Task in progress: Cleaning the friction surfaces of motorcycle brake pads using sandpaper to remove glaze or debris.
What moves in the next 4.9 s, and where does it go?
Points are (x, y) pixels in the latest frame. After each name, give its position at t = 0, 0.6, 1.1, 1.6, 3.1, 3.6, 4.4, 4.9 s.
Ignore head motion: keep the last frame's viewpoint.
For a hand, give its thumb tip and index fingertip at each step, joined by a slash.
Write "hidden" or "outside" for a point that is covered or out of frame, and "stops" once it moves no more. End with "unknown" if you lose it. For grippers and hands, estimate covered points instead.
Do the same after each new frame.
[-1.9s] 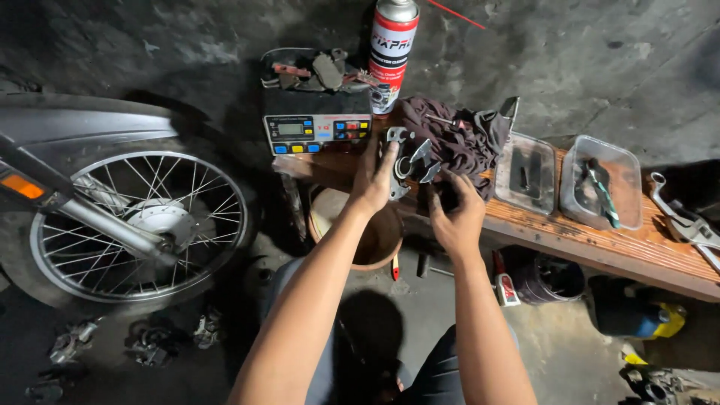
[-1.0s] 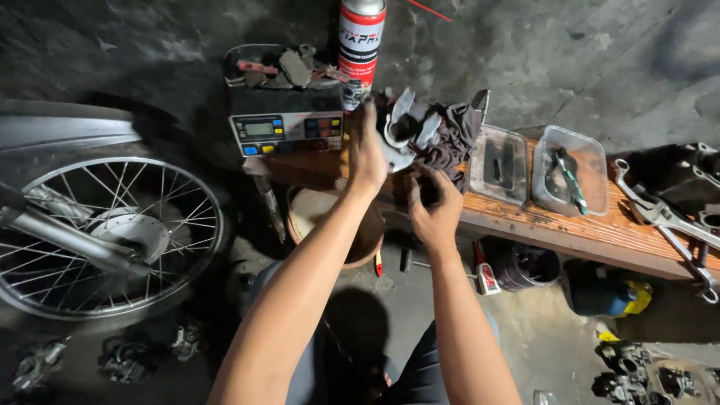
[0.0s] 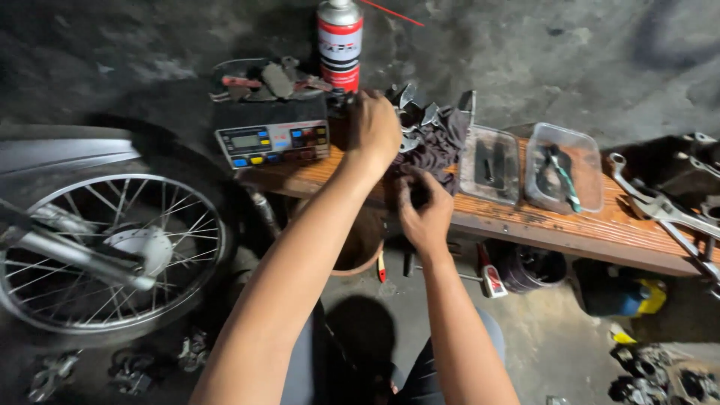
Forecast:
grey brake pad: (277, 80) (277, 80) (281, 78) (263, 53) (267, 69) (269, 59) (359, 180) (373, 190)
grey brake pad: (289, 68) hidden hidden hidden (284, 57) (280, 48) (355, 184) (368, 193)
red toothbrush: (254, 83) (254, 83) (254, 83) (317, 75) (314, 71) (316, 71) (419, 158) (412, 171)
left hand: (393, 111)/(371, 95) (312, 92)/(284, 49) (298, 110)/(282, 56) (290, 87)/(253, 19) (267, 90)/(258, 67) (264, 81)/(254, 55) (352, 198)/(352, 174) (362, 200)/(369, 180)
right hand: (403, 186)/(401, 172) (400, 179)/(410, 180) (328, 101)/(331, 102) (307, 79)/(302, 85) (326, 73)/(326, 64) (344, 75)/(349, 61) (450, 190)/(451, 184) (443, 197)/(441, 195)

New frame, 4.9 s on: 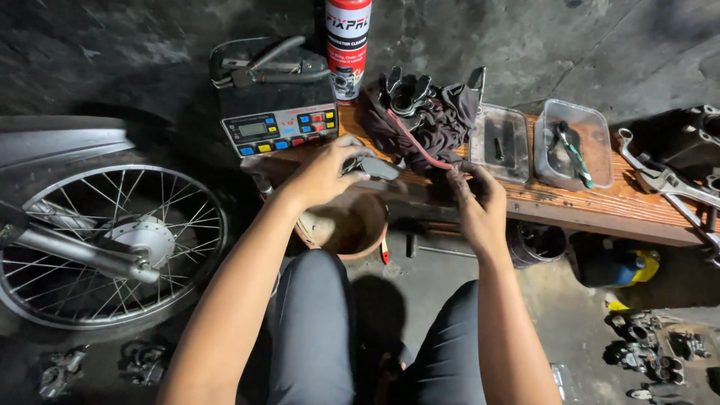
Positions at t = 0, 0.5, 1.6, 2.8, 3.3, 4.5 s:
grey brake pad: (378, 168) (373, 164) (386, 144) (403, 146) (406, 139) (393, 118)
grey brake pad: (374, 171) (371, 169) (397, 174) hidden hidden hidden
red toothbrush: (419, 146) (397, 124) (449, 156) (447, 130) (451, 124) (425, 117)
left hand: (367, 178)/(374, 158) (368, 176)/(374, 158) (396, 151)/(386, 137) (402, 160)/(405, 126) (403, 155)/(407, 120) (398, 130)/(394, 100)
right hand: (452, 173)/(449, 171) (429, 139)/(426, 142) (499, 139)/(488, 146) (458, 144)/(440, 138) (460, 140)/(441, 145) (440, 142)/(435, 123)

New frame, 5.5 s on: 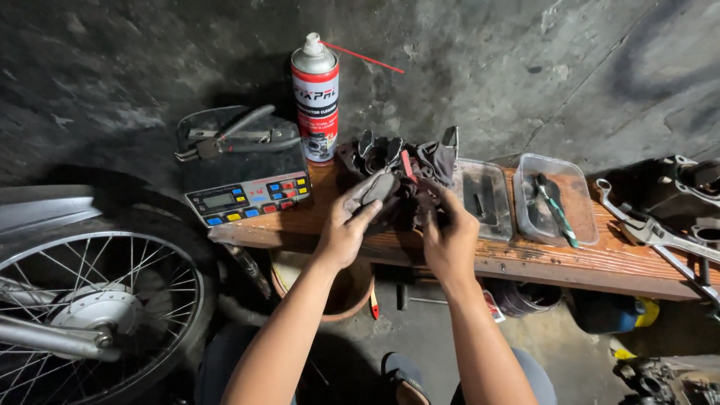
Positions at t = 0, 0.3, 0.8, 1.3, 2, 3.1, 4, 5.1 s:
red toothbrush: (412, 175) (410, 179) (429, 180) (411, 198) (423, 183) (401, 205) (414, 197) (413, 199)
left hand: (391, 202)/(385, 174) (394, 202)/(390, 174) (388, 200)/(387, 174) (388, 206)/(391, 178) (390, 211)/(390, 172) (384, 216)/(386, 170) (382, 207)/(381, 172) (383, 206)/(383, 170)
right hand: (426, 200)/(421, 182) (423, 203)/(415, 185) (440, 202)/(435, 193) (424, 218)/(419, 216) (434, 208)/(430, 205) (410, 219)/(407, 215) (418, 217)/(417, 207) (419, 221)/(420, 213)

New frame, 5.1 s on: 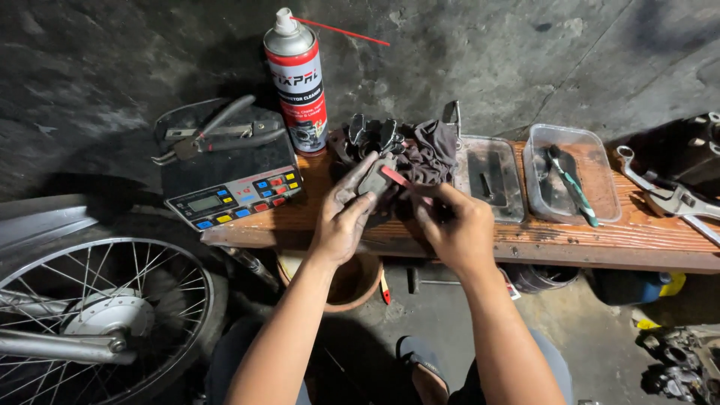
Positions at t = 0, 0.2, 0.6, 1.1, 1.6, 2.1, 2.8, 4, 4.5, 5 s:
red toothbrush: (409, 186) (410, 187) (415, 182) (411, 180) (403, 185) (401, 186) (413, 179) (417, 185) (418, 178) (426, 177)
left hand: (378, 196)/(375, 157) (374, 196)/(372, 157) (370, 190)/(366, 149) (373, 190)/(367, 141) (374, 195)/(367, 144) (375, 196)/(364, 142) (365, 191)/(351, 138) (377, 200)/(367, 147) (372, 196)/(375, 155) (367, 196)/(361, 145)
right hand: (418, 208)/(418, 200) (421, 207)/(418, 198) (430, 206)/(430, 200) (425, 203)/(424, 198) (410, 205)/(415, 198) (409, 202)/(410, 196) (427, 201)/(430, 196) (421, 197)/(426, 195) (428, 195)/(422, 184) (436, 191)/(433, 181)

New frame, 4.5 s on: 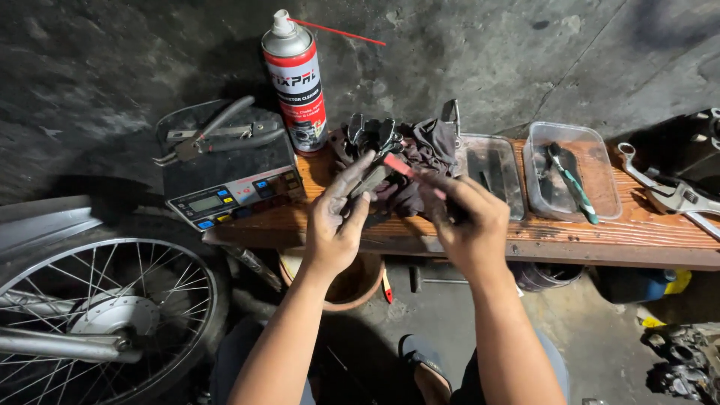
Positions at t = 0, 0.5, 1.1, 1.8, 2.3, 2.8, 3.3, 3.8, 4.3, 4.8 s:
grey brake pad: (370, 181) (370, 178) (365, 181) (365, 181) (363, 176) (353, 175) (354, 176) (348, 172) stops
red toothbrush: (416, 177) (424, 175) (407, 183) (407, 182) (402, 180) (390, 187) (387, 194) (393, 191) (391, 191) (397, 189)
left hand: (370, 195)/(373, 154) (365, 194)/(358, 144) (366, 196)/(363, 149) (363, 193)/(359, 151) (365, 192)/(357, 165) (361, 183)/(356, 156) (361, 185)/(354, 161) (362, 182)/(352, 164) (356, 177)/(338, 164) (361, 179)/(342, 165)
right hand: (426, 193)/(420, 182) (434, 189)/(431, 180) (414, 198)/(415, 187) (415, 197)/(416, 186) (411, 195)/(409, 185) (397, 202)/(398, 196) (393, 207)/(393, 201) (404, 203)/(401, 195) (398, 207)/(402, 201) (408, 204)/(407, 195)

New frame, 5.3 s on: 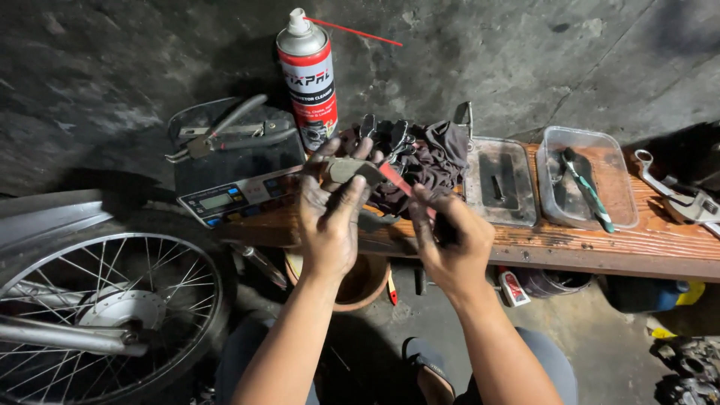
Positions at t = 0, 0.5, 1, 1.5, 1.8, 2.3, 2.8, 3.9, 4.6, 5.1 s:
grey brake pad: (351, 172) (345, 178) (359, 178) (361, 181) (358, 180) (361, 181) (371, 175) (388, 188) (365, 180) (357, 174)
red toothbrush: (406, 189) (400, 190) (402, 188) (396, 189) (396, 187) (394, 189) (371, 207) (377, 204) (380, 202) (386, 201)
left hand: (361, 178)/(338, 147) (360, 181)/(341, 164) (346, 176)/(335, 160) (350, 192)/(363, 144) (347, 194)/(362, 144) (342, 195)/(357, 146) (343, 198)/(366, 148) (354, 197)/(366, 149) (349, 187)/(342, 137) (345, 188)/(339, 144)
right hand: (415, 205)/(416, 199) (409, 206)/(407, 196) (410, 205)/(411, 197) (400, 208)/(401, 206) (402, 204)/(405, 207) (400, 207)/(403, 210) (376, 226)/(381, 226) (383, 222)/(388, 223) (391, 220)/(393, 222) (396, 218)/(396, 217)

